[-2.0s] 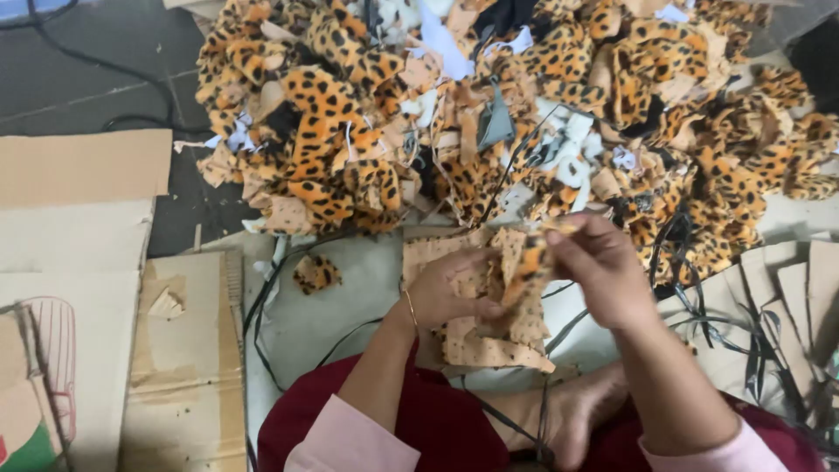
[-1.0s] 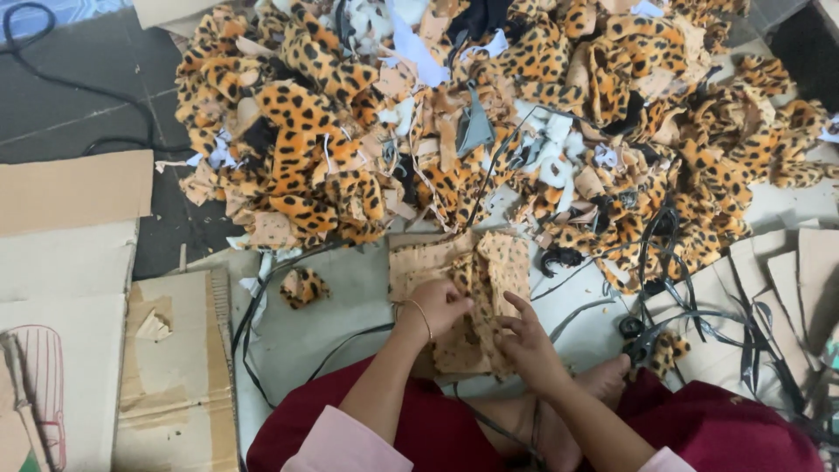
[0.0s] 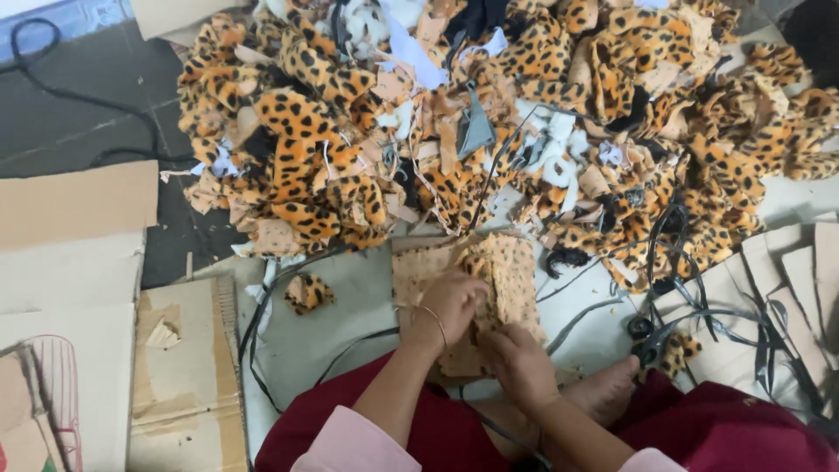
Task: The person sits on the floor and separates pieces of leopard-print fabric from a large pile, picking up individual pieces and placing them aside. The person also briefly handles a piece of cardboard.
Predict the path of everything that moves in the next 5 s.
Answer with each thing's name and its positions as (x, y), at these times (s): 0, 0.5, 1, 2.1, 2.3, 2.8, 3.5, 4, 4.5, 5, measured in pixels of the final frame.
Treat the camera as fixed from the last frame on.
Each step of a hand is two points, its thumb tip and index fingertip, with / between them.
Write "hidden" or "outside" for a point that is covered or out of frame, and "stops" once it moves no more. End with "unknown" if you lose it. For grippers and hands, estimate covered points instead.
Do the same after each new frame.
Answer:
short leopard-print fabric strip: (509, 288) (492, 301) stops
long leopard-print fabric strip: hidden hidden (466, 128) (470, 115) (470, 199) (451, 284) (435, 309) (434, 309) (435, 303) (435, 300)
left hand: (476, 298)/(490, 291) (462, 266)/(456, 243) (434, 251)/(414, 221) (436, 251)/(424, 228) (429, 249)/(416, 214) (450, 294)/(445, 249) (422, 292)/(404, 259) (420, 291)/(406, 263) (423, 288)/(418, 280) (422, 286)/(417, 268)
right hand: (487, 353)/(483, 337) (486, 239)/(477, 237) (481, 148)/(465, 133) (481, 87)/(485, 105) (490, 148)/(499, 172) (469, 291)/(477, 255) (443, 352)/(457, 329) (443, 358)/(456, 334) (467, 327)/(463, 317) (468, 314)/(463, 305)

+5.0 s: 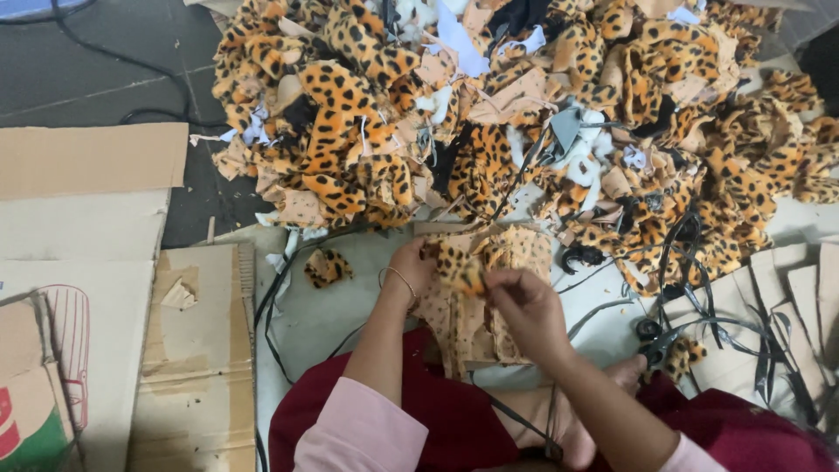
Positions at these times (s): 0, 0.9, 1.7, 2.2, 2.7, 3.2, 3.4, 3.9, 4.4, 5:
long leopard-print fabric strip: (456, 279) (447, 288) (451, 282) (479, 253) (481, 274) (482, 274) (469, 306) (450, 335) (447, 329) (444, 326)
left hand: (441, 267)/(436, 250) (436, 249)/(435, 244) (433, 263)/(439, 240) (466, 289)/(458, 294) (478, 292)/(479, 278) (481, 288)/(480, 248) (467, 255)/(459, 234) (445, 257)/(427, 237) (436, 249)/(425, 211) (458, 310)/(461, 310)
right hand: (492, 292)/(488, 282) (472, 339)/(468, 324) (461, 275)/(469, 278) (515, 235)/(511, 195) (529, 237)/(528, 237) (486, 319)/(488, 298) (490, 360)/(490, 343) (465, 408)/(455, 361) (459, 393)/(456, 355) (459, 376)/(468, 351)

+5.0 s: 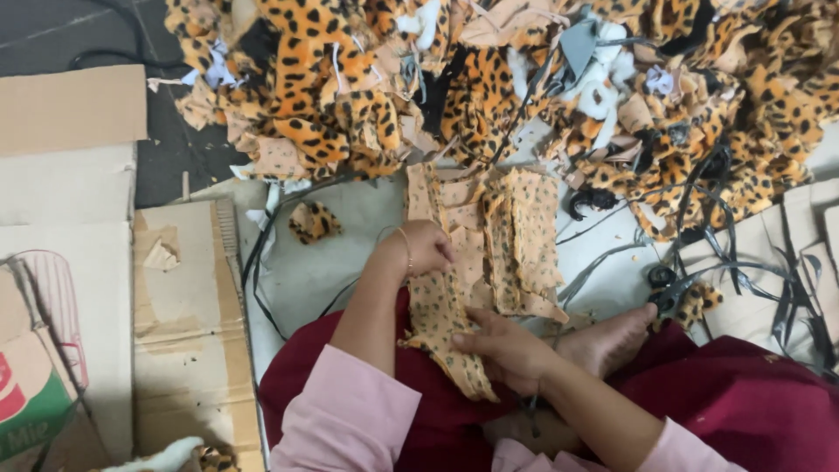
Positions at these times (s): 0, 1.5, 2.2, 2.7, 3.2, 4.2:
long leopard-print fabric strip: (438, 286) (435, 258) (437, 263) (439, 260) stops
left hand: (451, 269)/(455, 269) (433, 271)/(438, 268) (421, 211)/(405, 203) (417, 204)/(419, 197) (429, 213)/(441, 195) (446, 231)/(449, 223)
right hand: (452, 338)/(465, 310) (456, 305)/(471, 251) (461, 310)/(473, 282) (464, 298)/(454, 270) (464, 298)/(461, 256) (467, 288)/(455, 262)

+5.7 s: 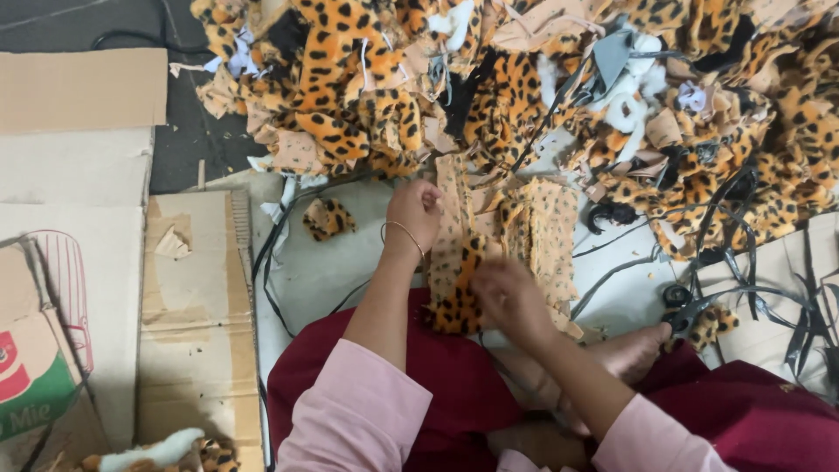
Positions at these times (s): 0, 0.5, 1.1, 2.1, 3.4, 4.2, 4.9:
left hand: (441, 208)/(441, 200) (444, 208)/(448, 195) (462, 200)/(443, 170) (460, 202)/(455, 181) (437, 202)/(439, 189) (433, 221)/(435, 213) (453, 213)/(459, 186)
right hand: (473, 286)/(473, 279) (464, 211)/(468, 193) (475, 196)/(500, 170) (469, 199)/(471, 190) (456, 204)/(455, 193) (466, 249)/(466, 221) (479, 223)/(477, 209)

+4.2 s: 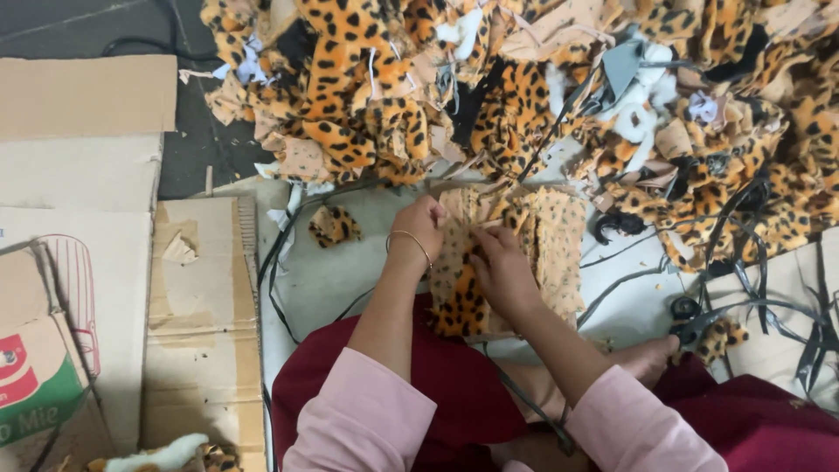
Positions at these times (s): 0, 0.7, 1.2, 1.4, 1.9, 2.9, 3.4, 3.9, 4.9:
long leopard-print fabric strip: (458, 269) (460, 278) (452, 296) stops
curved leopard-print fabric scrap: hidden hidden (523, 103) (529, 102) (551, 206) (535, 237) (519, 213) (515, 211) (507, 209)
left hand: (438, 230)/(441, 222) (459, 223)/(466, 195) (465, 218)/(465, 190) (470, 216)/(470, 188) (500, 246)/(500, 176) (490, 255)/(482, 214) (468, 224)/(467, 194) (452, 219)/(449, 196) (474, 217)/(477, 193)
right hand: (471, 259)/(472, 231) (485, 234)/(484, 219) (527, 97)/(531, 71) (548, 99)/(548, 78) (605, 185)/(603, 157) (599, 235)/(614, 212) (582, 216)/(574, 206) (585, 223)/(582, 204) (511, 171)/(504, 149)

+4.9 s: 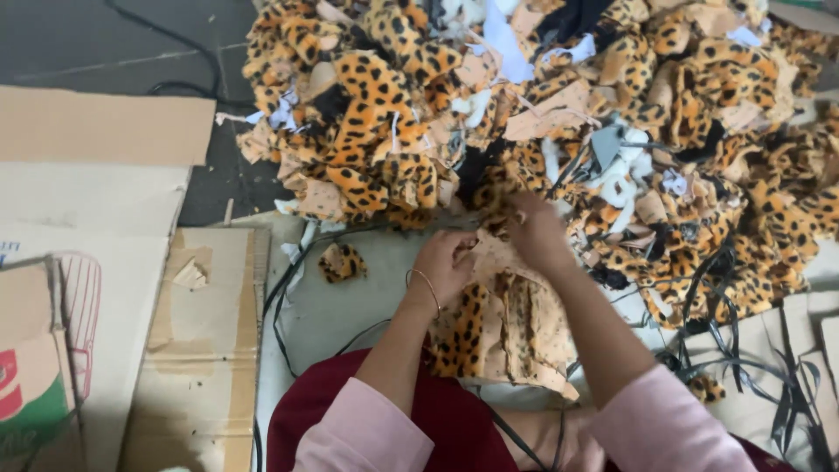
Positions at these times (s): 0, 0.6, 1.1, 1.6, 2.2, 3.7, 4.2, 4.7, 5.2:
small leopard-print fabric scrap: (498, 207) (523, 276) (522, 297) (522, 313) (508, 309) (492, 304) stops
ragged leopard-print fabric scrap: hidden hidden hidden hidden hidden (413, 152) (499, 238) (484, 313) (496, 343)
left hand: (474, 260)/(478, 239) (486, 249)/(507, 237) (510, 289)/(519, 255) (504, 331)/(510, 318) (490, 319)/(488, 321) (379, 200)/(390, 209) (395, 202)/(414, 212) (412, 210)/(415, 206) (470, 334)/(481, 311)
right hand: (509, 221)/(504, 201) (556, 268)/(558, 244) (541, 314)/(542, 281) (544, 333)/(535, 327) (512, 368)/(507, 366) (440, 159)/(447, 140) (585, 251)/(575, 228) (545, 355)/(532, 350) (533, 379)/(538, 355)

